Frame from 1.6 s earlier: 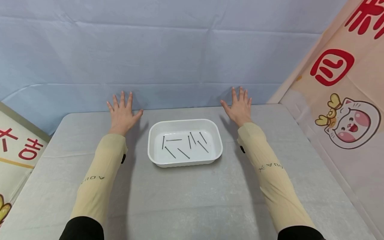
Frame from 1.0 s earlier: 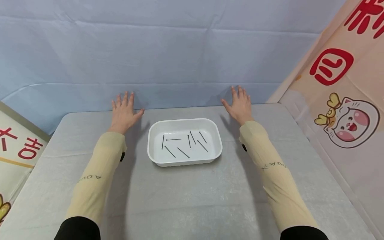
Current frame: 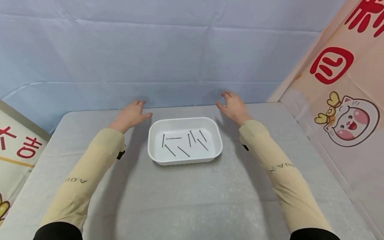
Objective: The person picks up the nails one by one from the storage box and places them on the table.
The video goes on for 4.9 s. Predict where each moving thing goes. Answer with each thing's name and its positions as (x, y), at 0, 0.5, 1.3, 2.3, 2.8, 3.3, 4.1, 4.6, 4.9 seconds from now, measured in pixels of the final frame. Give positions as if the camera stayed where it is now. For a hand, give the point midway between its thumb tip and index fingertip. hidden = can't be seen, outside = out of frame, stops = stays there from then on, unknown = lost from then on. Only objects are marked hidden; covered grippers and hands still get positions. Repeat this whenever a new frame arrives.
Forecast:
left hand: (152, 108) (159, 111) (172, 115) (185, 116) (191, 117) (197, 116) (200, 118) (202, 121) (204, 123)
right hand: (224, 99) (221, 103) (216, 108) (219, 114) (219, 119) (220, 122) (220, 125) stops

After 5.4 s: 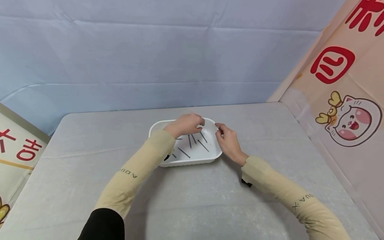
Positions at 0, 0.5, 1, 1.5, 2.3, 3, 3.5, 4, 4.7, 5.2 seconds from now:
dark metal nail: (204, 137) (204, 137) (204, 137) (204, 137) (205, 139) (206, 139) (207, 137) (206, 132) (205, 129) (204, 127)
left hand: (207, 127) (208, 132) (210, 134) (210, 137) (208, 137) (208, 138) (208, 137) (208, 132) (206, 129) (205, 127)

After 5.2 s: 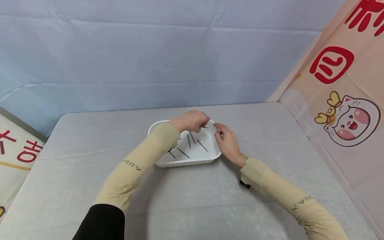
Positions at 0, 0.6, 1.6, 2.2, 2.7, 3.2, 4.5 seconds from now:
dark metal nail: (203, 127) (203, 128) (197, 125) (191, 124) (186, 121) (176, 117) (148, 116)
left hand: (204, 126) (204, 127) (196, 124) (192, 123) (187, 121) (178, 118) (152, 118)

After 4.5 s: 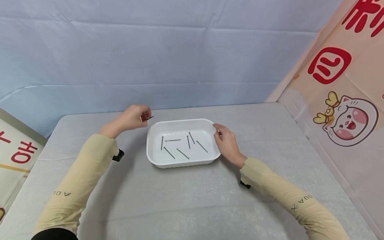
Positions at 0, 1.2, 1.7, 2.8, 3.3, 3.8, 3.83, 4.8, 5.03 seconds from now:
dark metal nail: (148, 119) (134, 126) (132, 130) (130, 137) (130, 138) stops
left hand: (152, 120) (138, 130) (136, 133) (134, 139) (135, 140) (134, 136) (134, 136) (142, 128) (145, 128)

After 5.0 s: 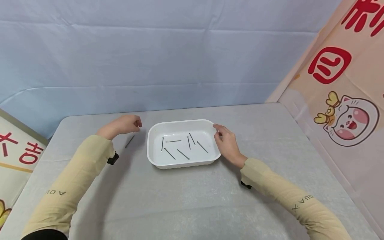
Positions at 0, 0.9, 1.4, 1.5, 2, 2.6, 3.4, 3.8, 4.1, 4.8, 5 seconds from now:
left hand: (145, 129) (152, 124) (156, 123) (157, 123) (163, 123) (172, 123) (182, 125) (187, 126) (192, 127) (198, 131) (200, 133)

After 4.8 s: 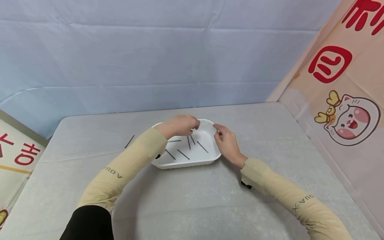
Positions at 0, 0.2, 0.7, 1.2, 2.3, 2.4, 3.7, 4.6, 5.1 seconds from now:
left hand: (199, 131) (200, 133) (204, 137) (207, 142) (207, 146) (207, 146) (205, 142) (203, 140) (202, 138)

